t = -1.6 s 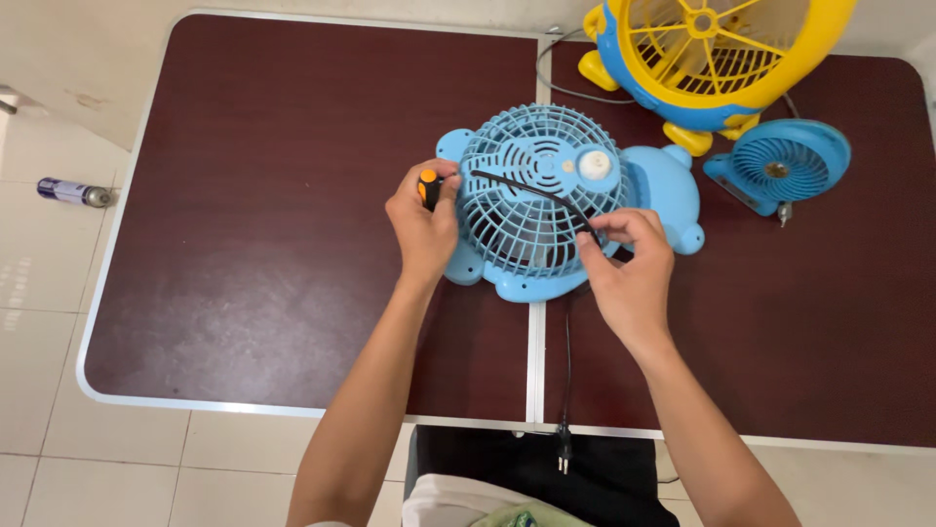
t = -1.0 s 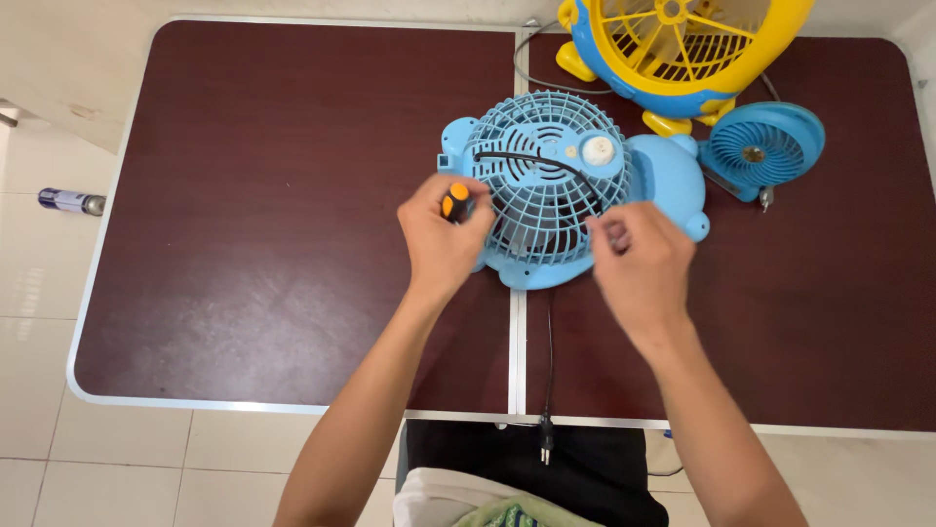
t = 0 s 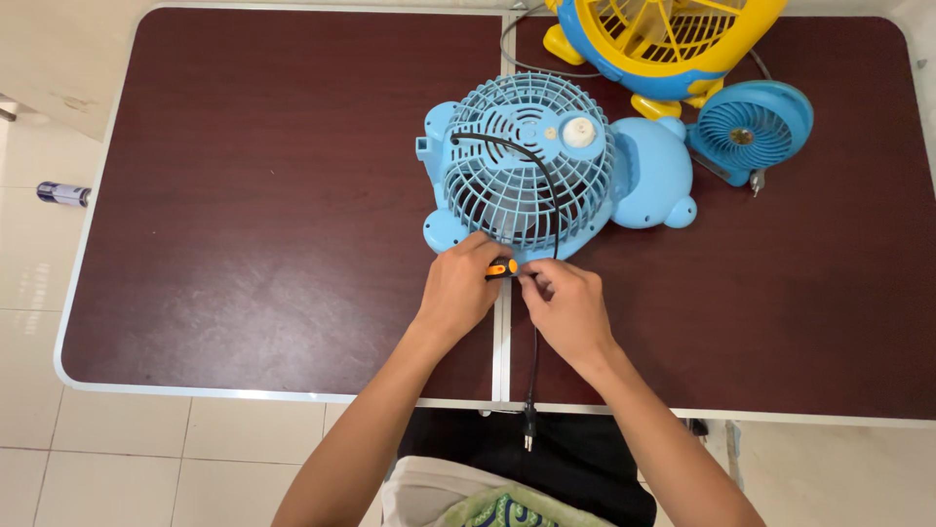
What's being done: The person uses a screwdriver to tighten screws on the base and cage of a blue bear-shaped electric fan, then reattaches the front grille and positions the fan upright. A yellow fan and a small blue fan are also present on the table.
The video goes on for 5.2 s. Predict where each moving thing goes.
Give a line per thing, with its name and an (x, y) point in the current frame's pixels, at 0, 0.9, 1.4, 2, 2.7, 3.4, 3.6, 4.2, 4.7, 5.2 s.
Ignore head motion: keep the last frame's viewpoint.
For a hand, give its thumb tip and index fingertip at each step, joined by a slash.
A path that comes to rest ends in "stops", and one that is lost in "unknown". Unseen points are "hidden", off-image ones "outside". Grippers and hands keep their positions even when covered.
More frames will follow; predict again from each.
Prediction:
orange and black screwdriver: (497, 269) (496, 271) (495, 229) (511, 224) (513, 232) (509, 224) (508, 224) (516, 227) stops
left hand: (494, 278)/(507, 258) (496, 278)/(504, 258) (506, 244)/(502, 210) (514, 237)/(518, 204) (511, 245)/(522, 213) (518, 221)/(513, 206) (518, 227)/(513, 206) (530, 236)/(508, 210) (509, 232)/(521, 211) (527, 234)/(512, 220)
right hand: (523, 280)/(525, 270) (522, 273)/(525, 263) (522, 255)/(521, 238) (520, 243)/(519, 239) (516, 247)/(524, 241) (507, 231)/(524, 223) (505, 229)/(518, 212) (510, 238)/(530, 226) (513, 243)/(524, 230) (518, 247)/(525, 213)

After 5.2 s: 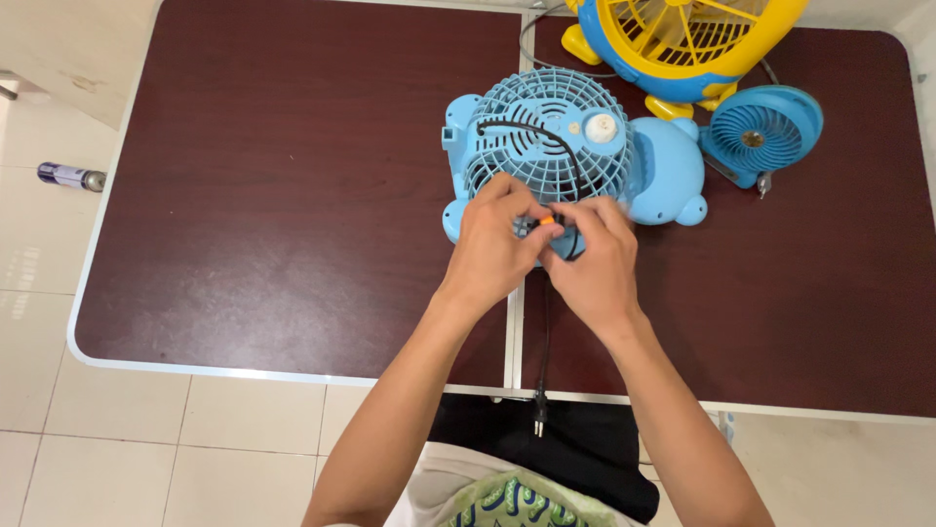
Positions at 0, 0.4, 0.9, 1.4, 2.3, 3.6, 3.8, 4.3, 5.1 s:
right hand: (543, 244)/(554, 210) (547, 243)/(543, 216) (548, 242)/(545, 217) (541, 241)/(544, 220) (538, 244)/(536, 225) (539, 249)/(541, 229) (541, 245)/(540, 225) (535, 243)/(541, 221) (559, 236)/(566, 207)

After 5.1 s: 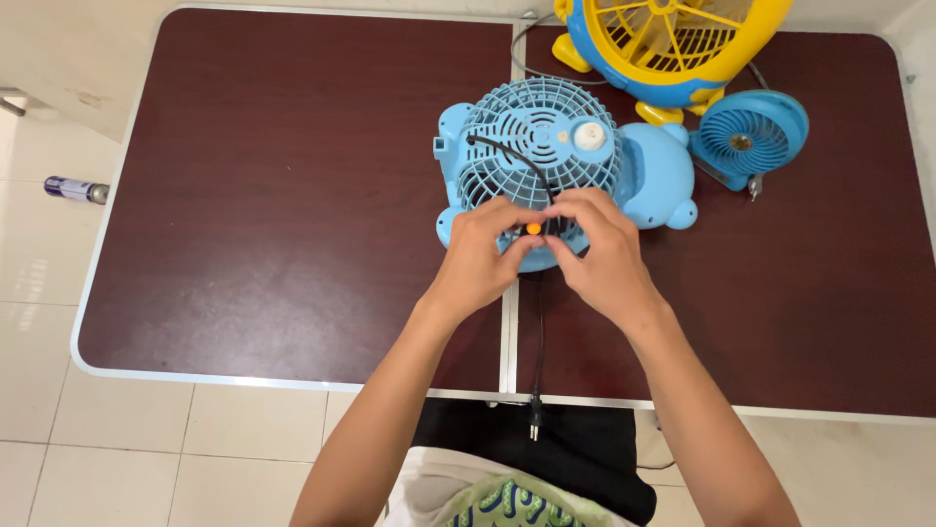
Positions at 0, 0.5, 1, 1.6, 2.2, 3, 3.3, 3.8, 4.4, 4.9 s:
left hand: (536, 242)/(540, 218) (531, 242)/(517, 218) (530, 237)/(515, 213) (534, 245)/(514, 232) (530, 242)/(511, 227) (526, 239)/(509, 225) (523, 237)/(506, 225) (535, 251)/(510, 234) (531, 247)/(517, 223) (531, 244)/(507, 237)
right hand: (545, 237)/(550, 208) (540, 241)/(521, 215) (516, 236)/(529, 219) (532, 240)/(527, 225) (518, 246)/(526, 224) (514, 238)/(528, 222) (511, 234)/(531, 222) (551, 238)/(521, 216) (521, 245)/(528, 221) (526, 247)/(517, 217)

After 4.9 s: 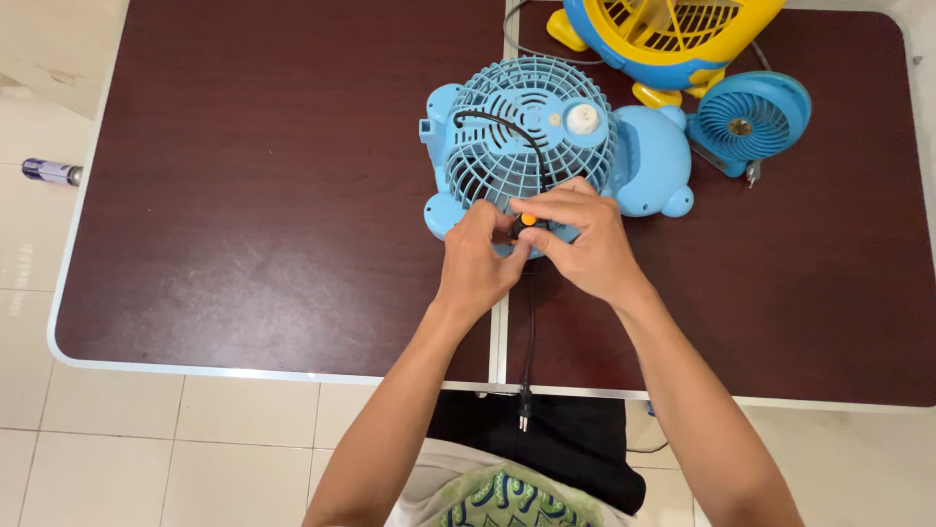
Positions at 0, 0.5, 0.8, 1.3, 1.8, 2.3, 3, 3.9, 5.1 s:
right hand: (525, 237)/(517, 206) (513, 229)/(522, 208) (509, 225)/(532, 216) (523, 229)/(513, 208) (511, 227)/(528, 213) (514, 241)/(512, 209) (511, 227)/(521, 209) (523, 239)/(512, 212) (517, 233)/(526, 212)

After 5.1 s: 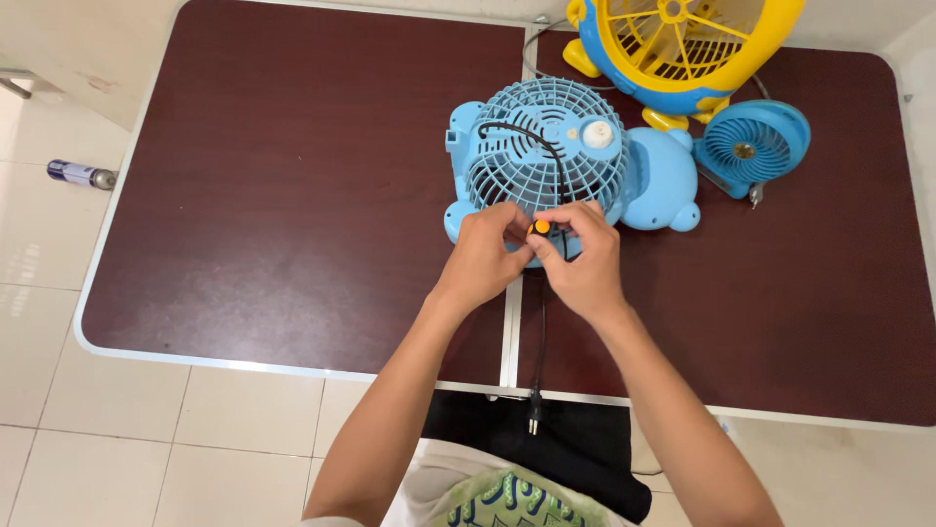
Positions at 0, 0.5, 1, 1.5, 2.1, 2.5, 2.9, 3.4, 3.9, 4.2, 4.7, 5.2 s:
orange and black screwdriver: (538, 230) (541, 231) (541, 230) (539, 229) (473, 222) (393, 239) (379, 247) (391, 252) stops
black power cord: (562, 190) (562, 190) (562, 190) (562, 190) (562, 190) (562, 190) (562, 190) (562, 190) (566, 272) (576, 280) (588, 258) (577, 188)
left hand: (536, 242)/(525, 234) (538, 246)/(525, 236) (538, 245)/(526, 237) (532, 245)/(525, 234) (478, 235)/(471, 215) (386, 241)/(392, 227) (371, 249)/(381, 236) (404, 250)/(410, 219) (540, 292)/(547, 285) (553, 296)/(551, 300) (580, 282)/(585, 275) (629, 232)/(625, 227)
right hand: (531, 238)/(541, 218) (541, 235)/(540, 216) (526, 232)/(543, 219) (526, 234)/(544, 221) (496, 227)/(503, 211) (414, 256)/(414, 234) (405, 262)/(403, 244) (430, 260)/(430, 241) (555, 314)/(551, 305) (578, 319)/(552, 310) (597, 296)/(592, 290) (650, 234)/(666, 232)

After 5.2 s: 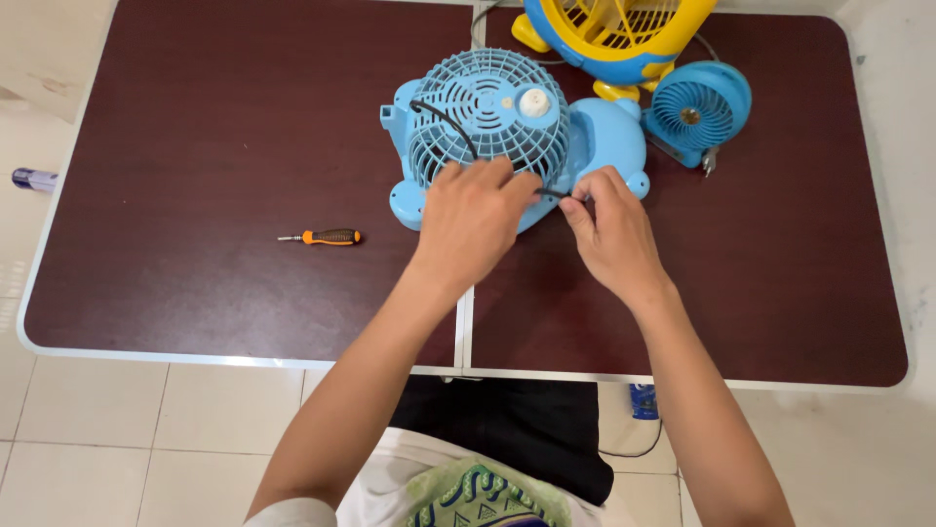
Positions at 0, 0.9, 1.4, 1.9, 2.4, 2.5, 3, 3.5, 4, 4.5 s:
blue bear-shaped fan: (503, 142) (503, 142) (503, 142) (503, 142) (506, 150) (507, 150) (509, 146) (526, 143) (511, 138) (470, 126)
black power cord: (474, 154) (449, 194) (494, 248) stops
left hand: (534, 197)/(529, 193) (404, 89)/(417, 84) (438, 77)/(434, 53) (563, 198)/(579, 106) (556, 195)/(578, 121) (556, 196)/(578, 123) (564, 170)/(566, 95) (559, 162)/(555, 75) (466, 119)/(438, 69) (505, 205)/(428, 107)
right hand: (565, 202)/(580, 199) (488, 112)/(490, 100) (580, 140)/(585, 115) (597, 153)/(649, 122) (603, 162)/(657, 144) (608, 162)/(621, 149) (621, 133)/(647, 132) (660, 108)/(671, 99) (622, 97)/(701, 12) (542, 51)/outside

